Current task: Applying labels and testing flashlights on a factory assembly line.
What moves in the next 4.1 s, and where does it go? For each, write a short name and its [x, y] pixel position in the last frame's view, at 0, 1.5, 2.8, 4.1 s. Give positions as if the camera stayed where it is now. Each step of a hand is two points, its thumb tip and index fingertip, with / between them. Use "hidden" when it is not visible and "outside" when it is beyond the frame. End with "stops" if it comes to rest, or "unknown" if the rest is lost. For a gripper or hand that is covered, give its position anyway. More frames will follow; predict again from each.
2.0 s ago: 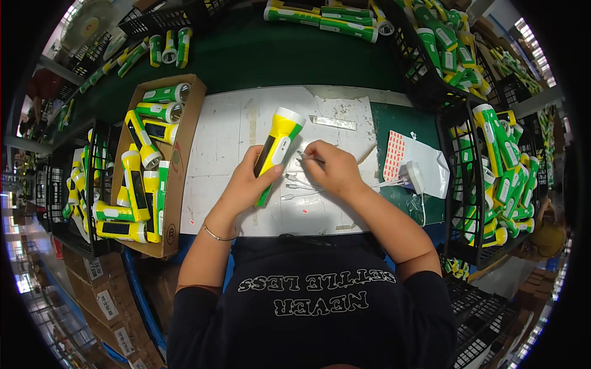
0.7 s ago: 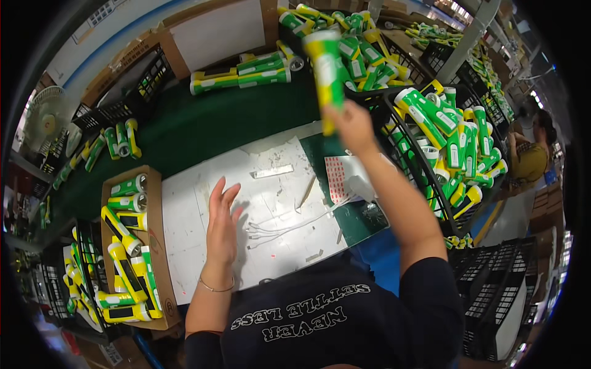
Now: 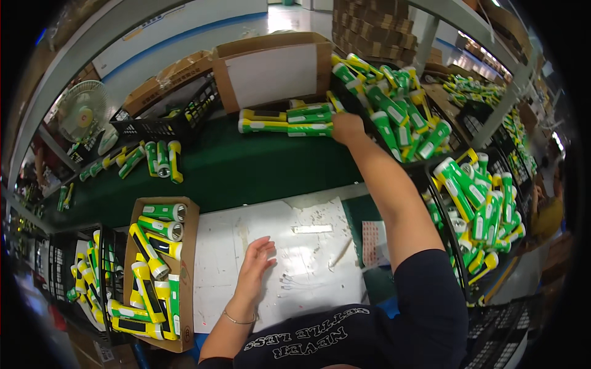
green and yellow flashlight: [311, 130] [291, 267] [284, 271] [271, 271]
left hand: [263, 252]/[267, 240] [283, 251]/[299, 259] [288, 265]/[284, 256] [282, 282]/[267, 263]
right hand: [336, 128]/[337, 123] [316, 267]/[322, 263] [299, 281]/[324, 280] [295, 275]/[299, 270]

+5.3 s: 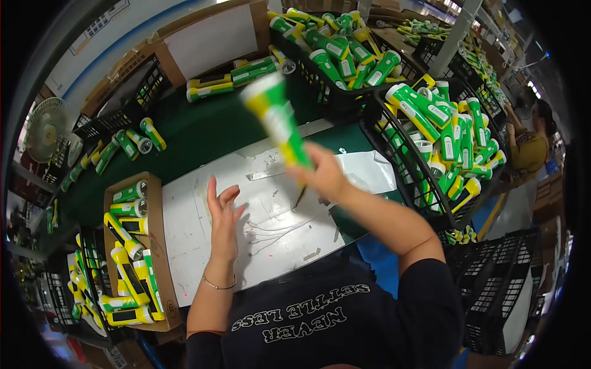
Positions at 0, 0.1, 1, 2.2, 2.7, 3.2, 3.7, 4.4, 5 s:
green and yellow flashlight: [280, 125] [328, 63] hidden hidden hidden hidden hidden hidden hidden
green and yellow flashlight: [255, 75] [255, 75] [254, 79] [239, 209] [230, 213] [232, 210] [242, 214] [246, 219] [241, 221]
left hand: [226, 207]/[212, 181] [221, 207]/[209, 185] [208, 201]/[201, 189] [229, 193]/[246, 195] [223, 200]/[241, 203] [223, 197]/[241, 203] [232, 199]/[251, 205] [233, 206]/[249, 206] [241, 210]/[242, 204]
right hand: [285, 172]/[287, 160] [321, 92]/[324, 97] [271, 85]/[266, 73] [269, 168]/[268, 160] [247, 96]/[239, 90] [257, 101]/[255, 99] [313, 146]/[314, 144] [267, 238]/[270, 233] [256, 230]/[278, 224]

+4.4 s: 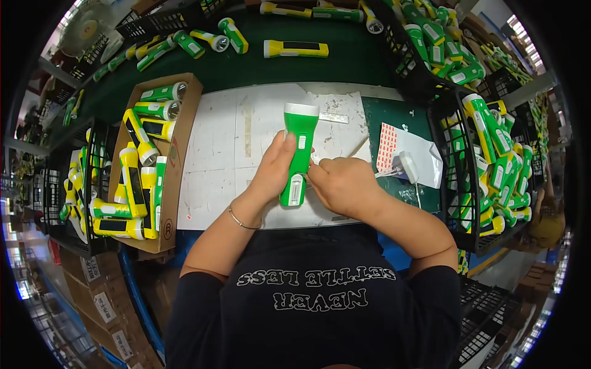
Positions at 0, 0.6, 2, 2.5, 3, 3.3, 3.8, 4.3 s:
green and yellow flashlight: [297, 154] [290, 154] [287, 147] [296, 145] [272, 124] [415, 34] hidden hidden
green and yellow flashlight: [295, 49] [295, 49] [295, 49] [295, 49] [295, 49] [295, 49] [295, 49] [326, 45]
white multi-head charging cable: [322, 181] [322, 181] [311, 172] [320, 175] stops
left hand: [290, 135]/[304, 142] [296, 142]/[297, 137] [288, 173]/[276, 144] [289, 168]/[282, 135] [291, 139]/[277, 118] [294, 145]/[290, 112] [289, 141]/[285, 120] [285, 127]/[281, 112]
right hand: [312, 182]/[317, 179] [304, 169]/[330, 173] [304, 158]/[306, 157] [309, 155]/[312, 158] [298, 170]/[302, 145] [407, 63]/[409, 71] [383, 30]/[390, 18] [343, 71]/[351, 58]

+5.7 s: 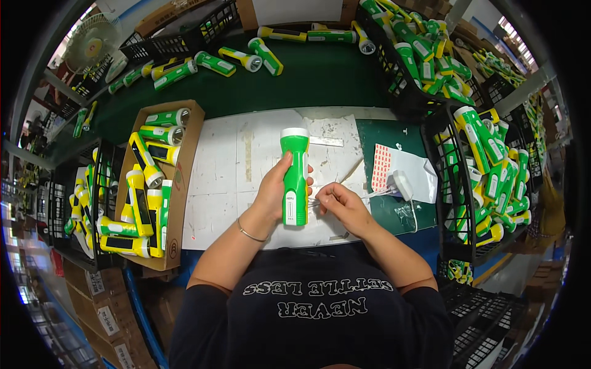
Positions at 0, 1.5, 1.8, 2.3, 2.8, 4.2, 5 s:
green and yellow flashlight: [295, 176] [288, 174] [282, 170] [288, 179] [301, 182] [292, 186] [286, 182]
left hand: [284, 152]/[305, 165] [267, 158]/[292, 154] [261, 157]/[285, 152] [287, 161]/[292, 159] [303, 198]/[295, 173] [263, 210]/[259, 190] [296, 196]/[282, 162]
right hand: [321, 198]/[317, 200] [299, 204]/[305, 201] [304, 224]/[310, 223] [301, 192]/[324, 196] [318, 192]/[317, 158] [331, 200]/[325, 157] [306, 183]/[310, 183]

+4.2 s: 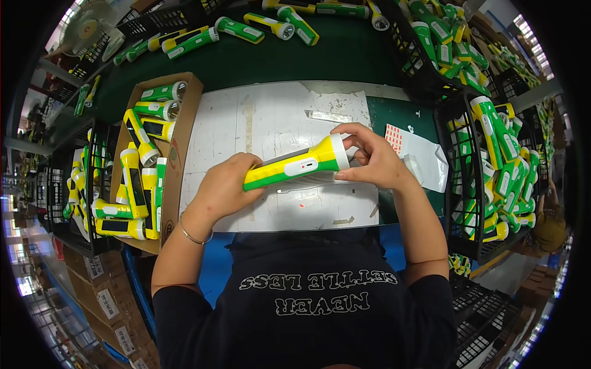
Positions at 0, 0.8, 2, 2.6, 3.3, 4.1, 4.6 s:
green and yellow flashlight: [295, 163] [289, 159] [311, 141] [481, 60] [473, 68] stops
green and yellow flashlight: [298, 25] [298, 25] [298, 25] [298, 25] [324, 28] [296, 145] [304, 158]
left hand: [263, 188]/[259, 167] [300, 174]/[286, 136] [312, 158]/[302, 114] [274, 136]/[279, 115] [271, 122]/[276, 110] [288, 120]/[306, 131] [300, 133]/[311, 141]
right hand: [338, 181]/[333, 133] [312, 160]/[315, 161] [321, 175]/[326, 148] [463, 52]/[471, 68] [321, 46]/[334, 49] [319, 174]/[321, 176] [317, 180]/[324, 178]

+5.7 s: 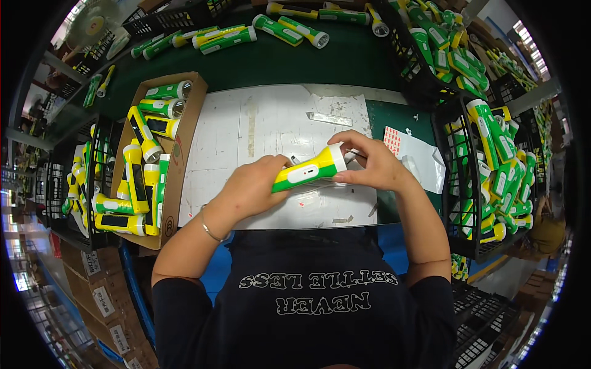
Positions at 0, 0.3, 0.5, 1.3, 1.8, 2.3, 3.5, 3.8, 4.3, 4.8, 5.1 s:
green and yellow flashlight: [307, 170] [297, 174] [284, 153] [299, 149] [284, 132] [487, 56] hidden hidden hidden hidden hidden
green and yellow flashlight: [304, 31] [304, 31] [304, 31] [304, 31] [304, 31] [304, 31] [311, 134] [301, 154] [297, 158] [300, 163] [290, 157]
white multi-head charging cable: [314, 184] [314, 184] [314, 184] [319, 181] [326, 183] stops
left hand: [285, 191]/[285, 168] [272, 199]/[270, 177] [281, 187]/[273, 160] [291, 175]/[280, 143] [295, 153]/[286, 130] [270, 142]/[281, 119] [280, 115]/[323, 130] [297, 133]/[317, 139] [292, 135]/[308, 146] [289, 138]/[308, 145] [276, 131]/[298, 135]
right hand: [335, 182]/[330, 146] [329, 187]/[324, 149] [312, 166]/[316, 141] [310, 159]/[312, 163] [298, 179]/[306, 156] [467, 52]/[470, 71] [353, 126]/[331, 93] [346, 137]/[342, 118] [335, 168]/[333, 167] [310, 190]/[319, 190] [302, 237]/[317, 233]

